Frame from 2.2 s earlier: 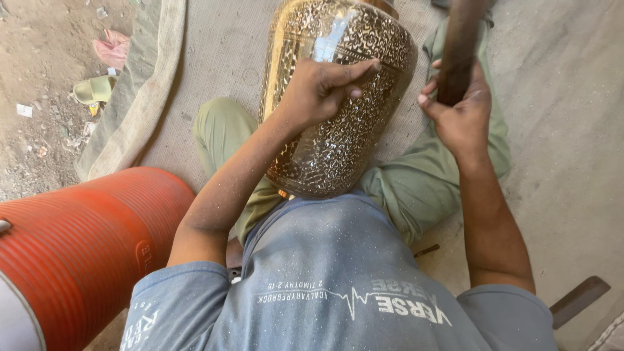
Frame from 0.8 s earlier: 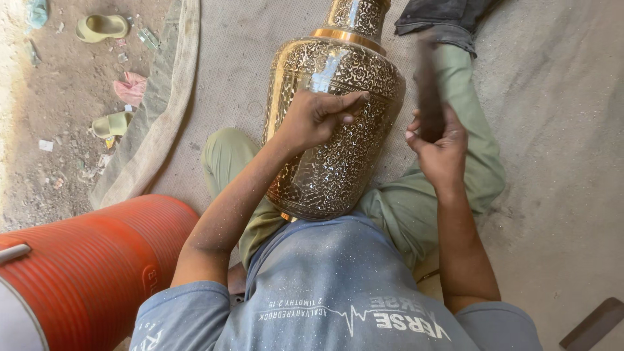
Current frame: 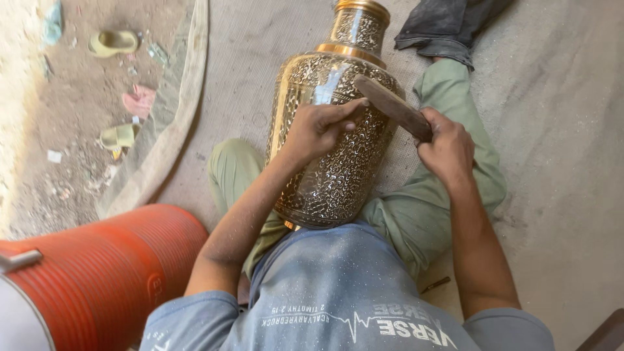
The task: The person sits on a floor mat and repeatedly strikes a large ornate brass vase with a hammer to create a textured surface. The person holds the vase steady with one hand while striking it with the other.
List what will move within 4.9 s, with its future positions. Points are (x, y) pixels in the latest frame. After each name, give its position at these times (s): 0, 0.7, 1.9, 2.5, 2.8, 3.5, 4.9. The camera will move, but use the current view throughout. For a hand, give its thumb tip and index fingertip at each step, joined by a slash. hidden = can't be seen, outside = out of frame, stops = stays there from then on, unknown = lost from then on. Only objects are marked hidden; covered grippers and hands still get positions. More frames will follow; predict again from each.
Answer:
wooden mallet stick: (395, 108) (423, 92) (409, 108) (437, 86) (399, 103) (436, 92) (416, 100)
ornate brass vase: (333, 135) (349, 139) (353, 145) (364, 147) (368, 147) (373, 149) (367, 148)
small metal chisel: (359, 112) (338, 99) (362, 106) (367, 109) (368, 111) (370, 109) (371, 106)
left hand: (352, 119)/(365, 99) (345, 114)/(348, 98) (363, 116)/(373, 109) (365, 120)/(375, 105) (369, 122)/(377, 117) (368, 121)/(377, 109) (369, 116)/(378, 111)
right hand: (421, 135)/(419, 120) (426, 131)/(432, 108) (427, 145)/(436, 121) (432, 126)/(438, 101) (433, 130)/(437, 102) (439, 134)/(451, 108) (453, 130)/(448, 111)

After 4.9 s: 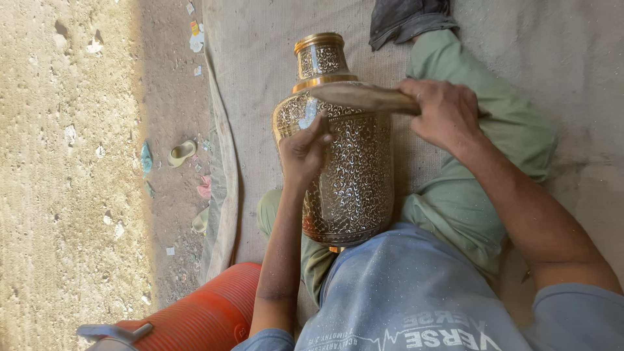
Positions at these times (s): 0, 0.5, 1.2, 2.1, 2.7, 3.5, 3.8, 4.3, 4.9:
wooden mallet stick: (367, 98) (354, 106) (357, 62) (349, 108) (353, 106) (360, 106) (358, 89) (349, 94) (360, 98)
ornate brass vase: (337, 158) (334, 163) (335, 167) (343, 167) (342, 165) (345, 164) (339, 165) (329, 167) (321, 166)
right hand: (416, 107)/(401, 92) (397, 121)/(395, 96) (393, 111)/(380, 85) (395, 115)/(386, 98) (395, 116)/(391, 97) (402, 118)/(398, 106) (395, 105)/(392, 91) (391, 116)/(385, 107) (387, 124)/(376, 107)

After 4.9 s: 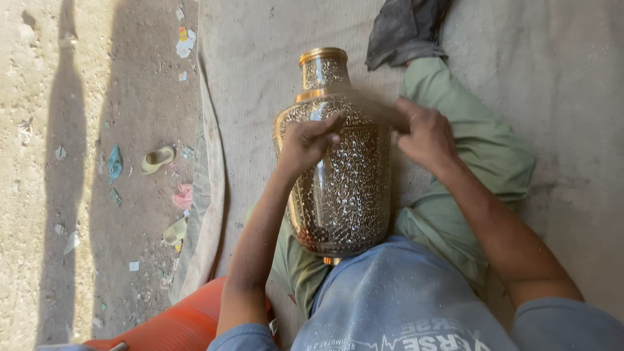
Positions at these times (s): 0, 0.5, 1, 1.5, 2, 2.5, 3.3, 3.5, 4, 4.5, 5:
wooden mallet stick: (375, 107) (386, 100) (384, 118) (391, 106) (378, 121) (395, 99) (396, 109) (392, 121) (386, 123) (406, 117) (403, 120)
ornate brass vase: (335, 170) (336, 169) (345, 168) (346, 168) (348, 168) (346, 167) (337, 165) (333, 162) (322, 155) stops
small metal chisel: (338, 124) (339, 124) (343, 124) (342, 124) (342, 125) (343, 122) (350, 121) (355, 122) (346, 119) stops
left hand: (340, 134)/(345, 118) (340, 134)/(347, 116) (344, 134)/(351, 119) (343, 134)/(349, 123) (344, 131)/(349, 132) (342, 131)/(349, 125) (349, 129)/(358, 115) (348, 132)/(358, 119) (341, 129)/(349, 119) (343, 130)/(345, 126) (345, 130)/(347, 127)
right hand: (399, 134)/(391, 117) (392, 136)/(391, 115) (407, 143)/(403, 118) (407, 142)/(410, 120) (414, 138)/(412, 120) (415, 134)/(416, 121) (399, 149)/(408, 129) (399, 157)/(409, 133) (396, 146)/(403, 127) (396, 153)/(399, 134) (393, 153)/(403, 133)

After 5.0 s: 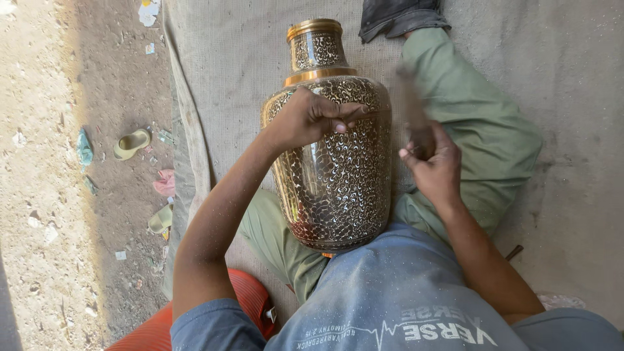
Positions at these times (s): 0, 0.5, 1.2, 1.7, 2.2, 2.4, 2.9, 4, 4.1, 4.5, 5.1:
wooden mallet stick: (414, 112) (393, 125) (441, 103) (406, 112) (404, 110) (408, 110) (402, 117) (443, 103) (413, 115) (423, 113) (484, 103)
ornate brass vase: (329, 158) (329, 158) (333, 158) (336, 158) (336, 159) (335, 158) (331, 154) (335, 152) (337, 153) (341, 155) (339, 161)
small metal chisel: (356, 115) (352, 115) (357, 114) (360, 111) (365, 110) (368, 111) (364, 108) (366, 110) (368, 108) (371, 109) (376, 115)
left hand: (350, 127)/(352, 124) (346, 126)/(348, 125) (353, 126)/(355, 124) (353, 124)/(357, 119) (357, 116)/(368, 104) (363, 119)/(368, 112) (357, 119)/(364, 110) (357, 119)/(367, 110) (361, 118)/(369, 109) (366, 118)/(372, 113) (370, 123)/(381, 112)
right hand: (403, 150)/(415, 127) (412, 148)/(417, 124) (413, 150)/(426, 124) (419, 146)/(428, 121) (417, 149)/(418, 131) (416, 146)/(424, 117) (412, 143)/(421, 121) (408, 147)/(418, 127) (408, 144)/(422, 126) (413, 146)/(427, 129) (415, 137)/(429, 130)

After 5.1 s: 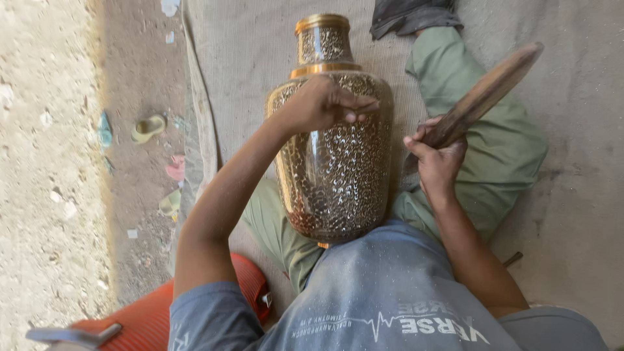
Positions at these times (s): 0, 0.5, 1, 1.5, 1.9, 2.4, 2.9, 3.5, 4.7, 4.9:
wooden mallet stick: (478, 102) (405, 120) (367, 116) (350, 124) (344, 107) (341, 112) (340, 114) (341, 114) (364, 120) (361, 119)
ornate brass vase: (331, 151) (304, 157) (276, 152) (271, 152) (284, 151) (291, 150) (289, 149) (291, 148) (297, 148) (296, 150)
small metal chisel: (369, 108) (293, 114) (288, 132) (283, 127) (291, 125) (295, 122) (294, 123) (299, 121) (312, 132) (310, 126)
left hand: (362, 116)/(373, 106) (297, 127)/(298, 103) (286, 138)/(292, 124) (286, 138)/(284, 118) (293, 134)/(293, 115) (297, 133)/(294, 111) (297, 130)/(292, 114) (300, 132)/(297, 113) (307, 142)/(312, 126) (307, 137)/(310, 117)
right hand: (409, 133)/(422, 126) (385, 163)/(403, 140) (352, 156)/(362, 130) (365, 149)/(364, 129) (353, 130)/(342, 114) (341, 134)/(336, 115) (351, 131)/(338, 118) (351, 131)/(337, 113) (350, 138)/(355, 125) (371, 141)/(365, 130)

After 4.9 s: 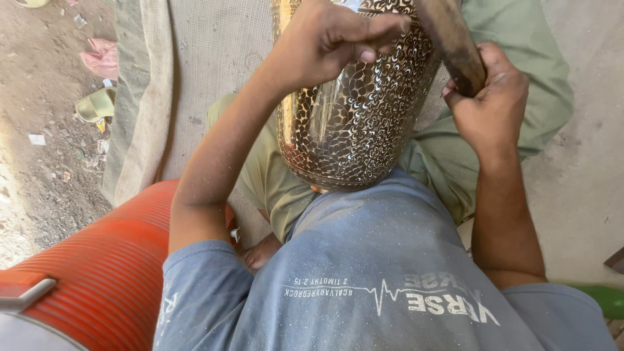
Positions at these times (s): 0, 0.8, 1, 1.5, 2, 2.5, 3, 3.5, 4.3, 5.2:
wooden mallet stick: (453, 41) (448, 18) (446, 18) (491, 27) (443, 26) (481, 25) (448, 5) (435, 12) outside outside
ornate brass vase: (353, 72) (372, 73) (372, 73) (365, 72) (358, 73) (353, 76) (350, 77) (353, 79) (341, 81) (328, 84)
small metal chisel: (388, 36) (383, 25) (384, 26) (382, 23) (378, 26) (377, 27) (381, 20) (389, 35) (355, 14) (347, 17)
left hand: (373, 55)/(397, 20) (381, 43)/(396, 25) (384, 42)/(395, 25) (380, 43)/(384, 36) (372, 45)/(382, 32) (369, 46)/(380, 31) (377, 43)/outside (374, 52)/(398, 21) (362, 34)/outside (354, 33)/outside
right hand: (453, 79)/(458, 60) (476, 41)/(483, 22) (474, 37)/(476, 25) (473, 37)/(479, 38) (453, 33)/(460, 23) (471, 37)/(460, 16) (475, 31)/(469, 5) (462, 47)/(469, 30) outside outside

